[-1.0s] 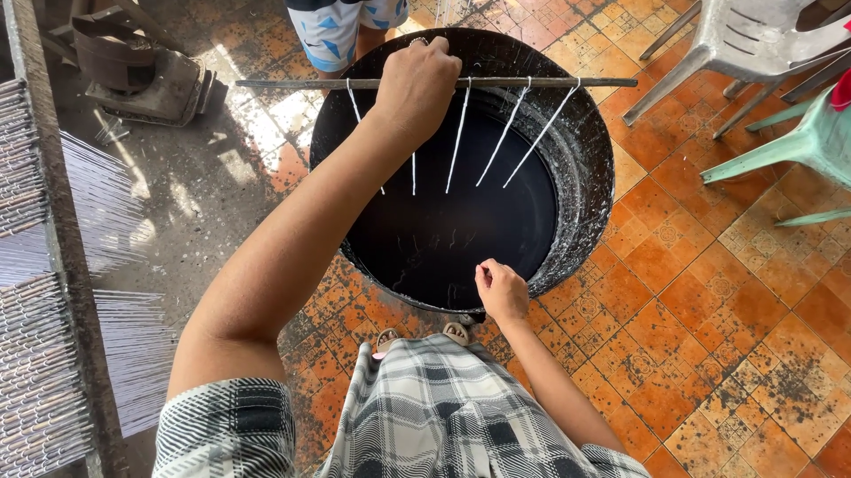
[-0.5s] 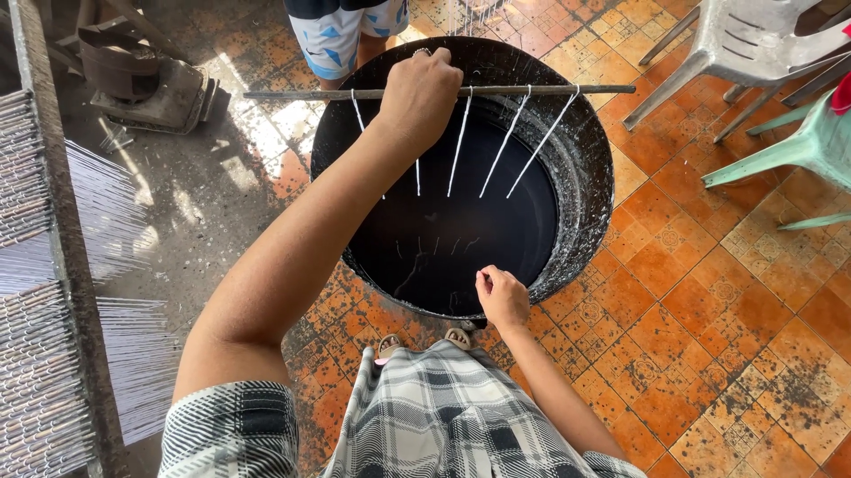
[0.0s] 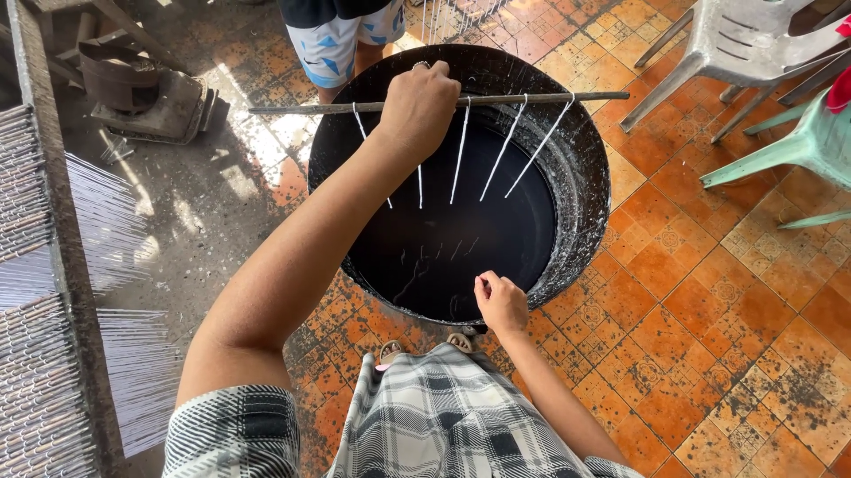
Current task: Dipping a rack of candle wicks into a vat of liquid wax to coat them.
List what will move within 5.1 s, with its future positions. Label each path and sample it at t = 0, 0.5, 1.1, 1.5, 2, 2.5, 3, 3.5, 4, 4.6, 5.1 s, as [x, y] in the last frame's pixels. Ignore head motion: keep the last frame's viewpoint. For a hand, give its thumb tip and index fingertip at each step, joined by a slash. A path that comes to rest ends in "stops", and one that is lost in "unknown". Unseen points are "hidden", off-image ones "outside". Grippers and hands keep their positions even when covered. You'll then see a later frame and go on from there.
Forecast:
wooden stick with hanging white wicks: [439, 102] [442, 104] [441, 120] [444, 174] [446, 214] [440, 176] [435, 171] [436, 160] [447, 122] [435, 176] [440, 194]
left hand: [428, 98]/[441, 107] [430, 101]/[442, 111] [430, 117]/[442, 126] [445, 174]/[450, 170] [444, 213]/[450, 214] [440, 181]/[441, 176] [427, 172]/[433, 173] [434, 160]/[437, 163] [443, 129]/[444, 122] [445, 180]/[447, 175] [446, 194]/[448, 195]
right hand: [479, 280]/[481, 287] [481, 280]/[481, 288] [487, 286]/[486, 287] [484, 289]/[483, 293] [485, 288]/[483, 295] [483, 280]/[482, 286] [482, 268]/[478, 272] [486, 269]/[481, 277] [477, 281]/[475, 278] [465, 185]/[464, 163] [466, 200]/[465, 192]

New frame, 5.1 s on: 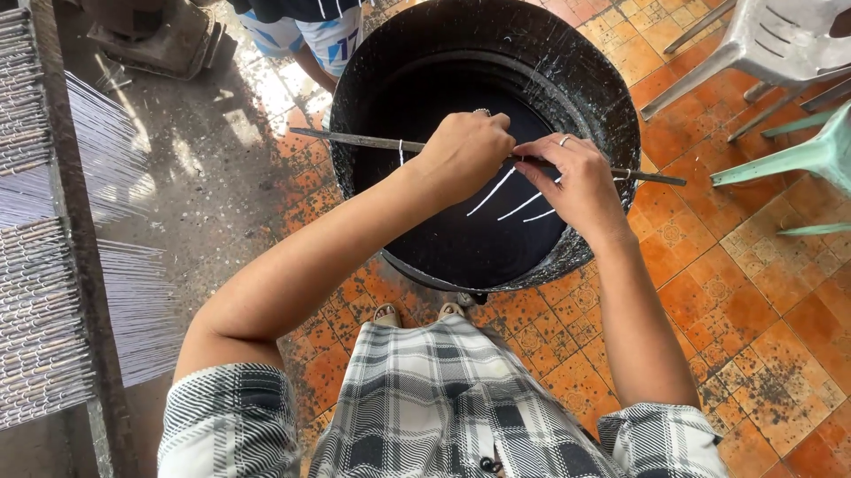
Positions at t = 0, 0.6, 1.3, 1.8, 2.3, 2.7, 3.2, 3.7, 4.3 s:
wooden stick with hanging white wicks: [485, 154] [494, 154] [508, 147] [509, 158] [501, 152] [485, 113] [458, 202] [467, 164] [497, 84]
left hand: [490, 156]/[493, 157] [489, 144]/[480, 132] [447, 147]/[450, 125] [502, 163]/[514, 137] [499, 158]/[499, 149] [487, 124]/[486, 112] [462, 208]/[461, 198] [468, 173]/[467, 163] [509, 93]/[499, 88]
right hand: [515, 163]/[515, 155] [521, 165]/[520, 152] [536, 160]/[535, 146] [531, 167]/[532, 157] [507, 180]/[523, 150] [481, 251]/[491, 229] [483, 245]/[488, 232] [481, 251]/[485, 244] [487, 251]/[488, 247]

